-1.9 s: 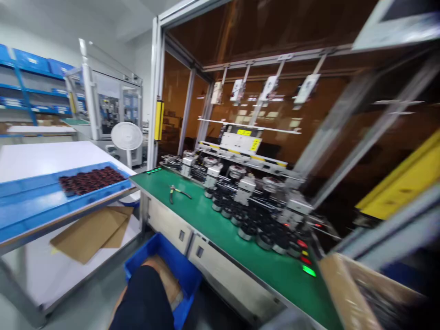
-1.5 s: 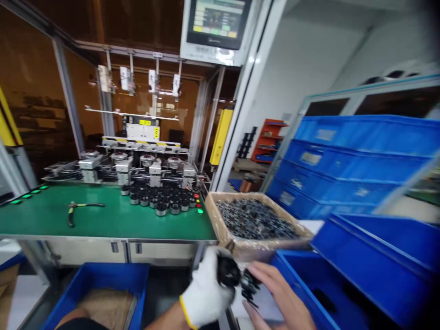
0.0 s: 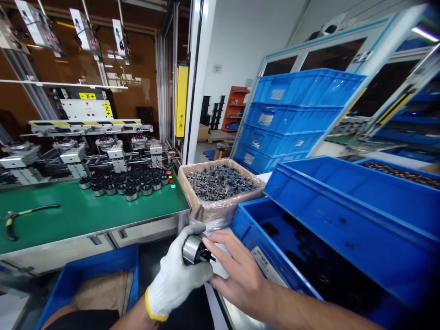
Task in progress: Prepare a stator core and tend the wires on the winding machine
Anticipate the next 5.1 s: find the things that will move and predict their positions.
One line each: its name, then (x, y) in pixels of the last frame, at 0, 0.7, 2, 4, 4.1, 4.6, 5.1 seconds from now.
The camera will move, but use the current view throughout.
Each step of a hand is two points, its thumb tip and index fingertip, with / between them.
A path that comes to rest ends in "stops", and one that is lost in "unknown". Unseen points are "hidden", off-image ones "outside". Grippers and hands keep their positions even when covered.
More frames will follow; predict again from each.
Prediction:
steel stator core: (194, 250) (197, 250) (196, 253) (197, 233) (183, 240) outside outside
left hand: (198, 270)/(197, 230) (202, 269)/(195, 228) (203, 271)/(191, 228) (208, 246)/(194, 223) (195, 258)/(180, 224) outside/(104, 293) unknown
right hand: (211, 261)/(205, 241) (218, 254)/(210, 250) (207, 255)/(208, 253) unknown

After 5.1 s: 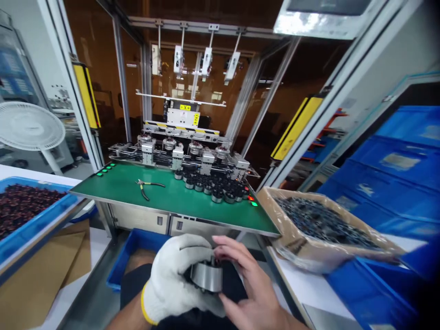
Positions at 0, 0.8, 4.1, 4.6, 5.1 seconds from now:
steel stator core: (207, 276) (168, 239) hidden hidden hidden
yellow and black cutting pliers: (145, 186) (145, 186) (156, 122) stops
left hand: (233, 322)/(216, 257) (182, 257)/(172, 226) unknown
right hand: (223, 280)/(221, 249) (180, 248)/(174, 226) (154, 124)/(154, 128) stops

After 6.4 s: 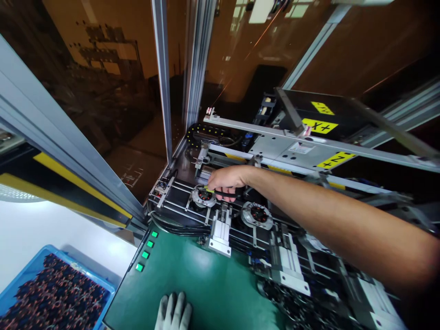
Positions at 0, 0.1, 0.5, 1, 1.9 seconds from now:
yellow and black cutting pliers: (215, 192) (217, 192) (309, 216) (296, 216) (284, 213)
right hand: (211, 192)/(211, 197) (216, 195)/(216, 199) (299, 213)/(302, 222) (288, 212)/(291, 221) (275, 213)/(279, 219)

